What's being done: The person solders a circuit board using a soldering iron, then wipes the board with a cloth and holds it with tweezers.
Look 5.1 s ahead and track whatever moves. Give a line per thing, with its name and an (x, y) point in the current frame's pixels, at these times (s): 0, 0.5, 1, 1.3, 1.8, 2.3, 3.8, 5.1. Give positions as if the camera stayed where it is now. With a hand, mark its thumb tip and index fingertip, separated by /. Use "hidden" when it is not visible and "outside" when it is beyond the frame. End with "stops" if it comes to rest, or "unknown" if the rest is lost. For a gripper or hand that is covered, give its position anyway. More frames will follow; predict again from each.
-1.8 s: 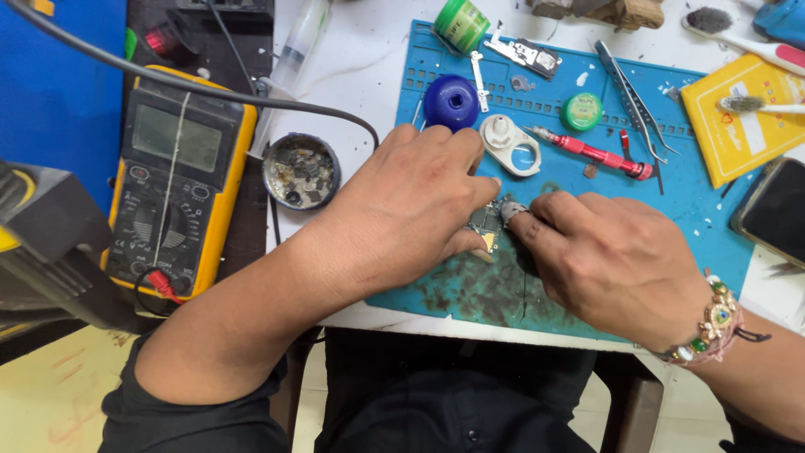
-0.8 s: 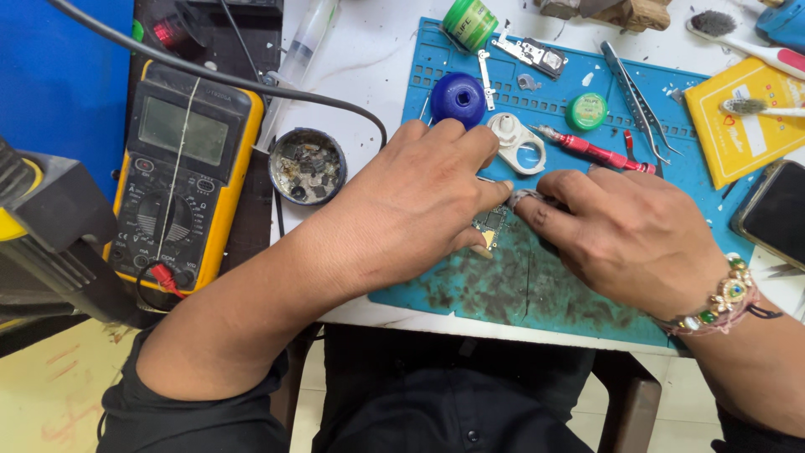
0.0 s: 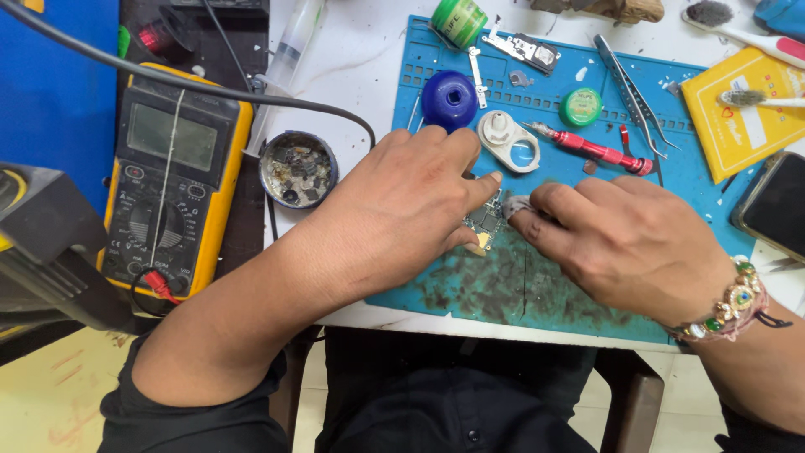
right hand: (550, 235)/(521, 213) (552, 238)/(521, 214) (553, 245)/(516, 221) (550, 248)/(520, 222) (553, 253)/(519, 223) (552, 253)/(518, 223) (549, 254)/(521, 217) (546, 264)/(515, 221)

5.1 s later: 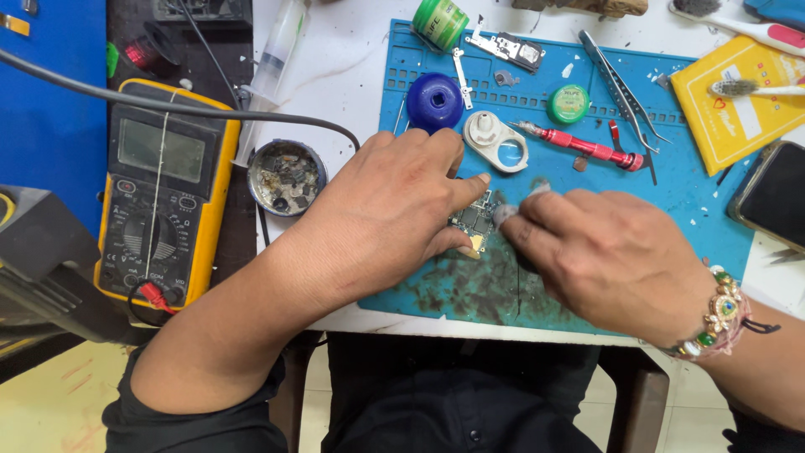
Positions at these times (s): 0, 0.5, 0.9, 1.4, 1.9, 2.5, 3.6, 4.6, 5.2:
stained grey cloth: (507, 214) (504, 215) (504, 217) (503, 225) (501, 231) (505, 225) (505, 219) stops
right hand: (538, 260)/(505, 218) (538, 263)/(502, 219) (538, 256)/(500, 225) (546, 258)/(497, 230) (545, 263)/(498, 234) (544, 262)/(500, 231) (538, 251)/(510, 221) stops

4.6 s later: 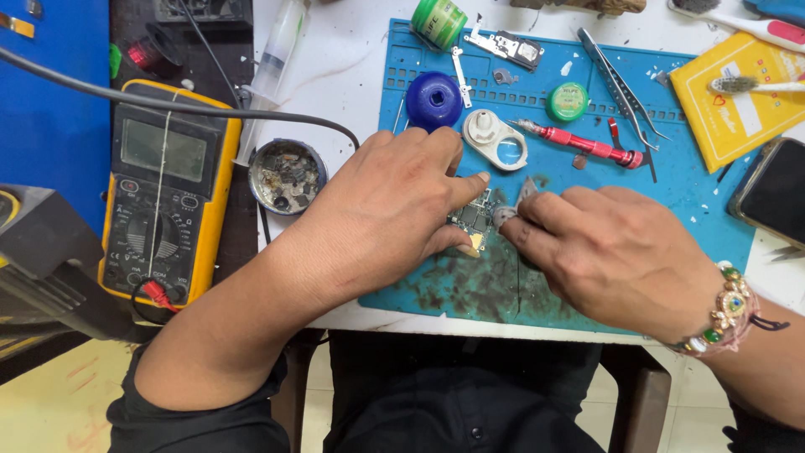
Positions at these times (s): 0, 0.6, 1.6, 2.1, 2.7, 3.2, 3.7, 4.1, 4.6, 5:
stained grey cloth: (506, 215) (505, 213) (502, 213) (504, 213) (511, 207) (513, 209) (509, 216) (577, 181) (675, 61) (675, 61)
curved metal tweezers: (619, 86) (619, 86) (619, 86) (619, 86) (619, 86) (619, 86) (619, 86) (619, 86) (618, 89) (676, 86)
right hand: (537, 254)/(509, 221) (538, 254)/(507, 220) (543, 252)/(503, 220) (540, 252)/(512, 222) (541, 255)/(509, 220) (540, 259)/(507, 220) (537, 263)/(506, 221) (589, 188)/(584, 168) (625, 106)/(646, 98) (643, 128)/(652, 103)

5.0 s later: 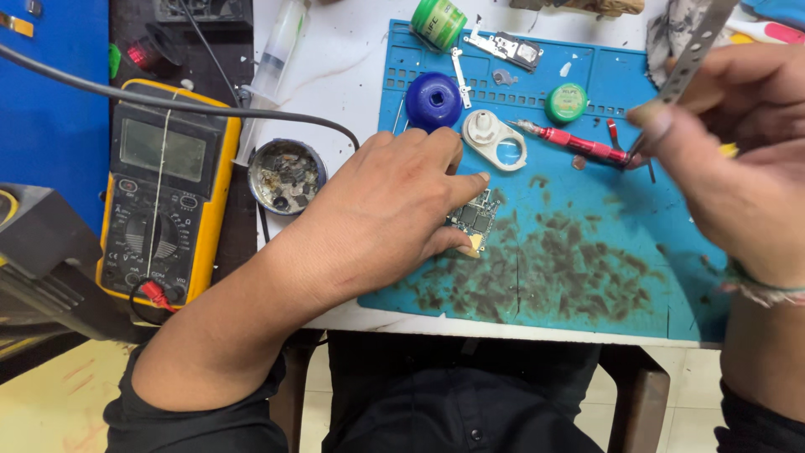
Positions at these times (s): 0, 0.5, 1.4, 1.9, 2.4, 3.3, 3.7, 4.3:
curved metal tweezers: (679, 78) (609, 170) (593, 189) (594, 182) (589, 186) (587, 188) stops
right hand: (645, 121)/(654, 95) (546, 199)/(542, 178) (542, 208)/(532, 196) stops

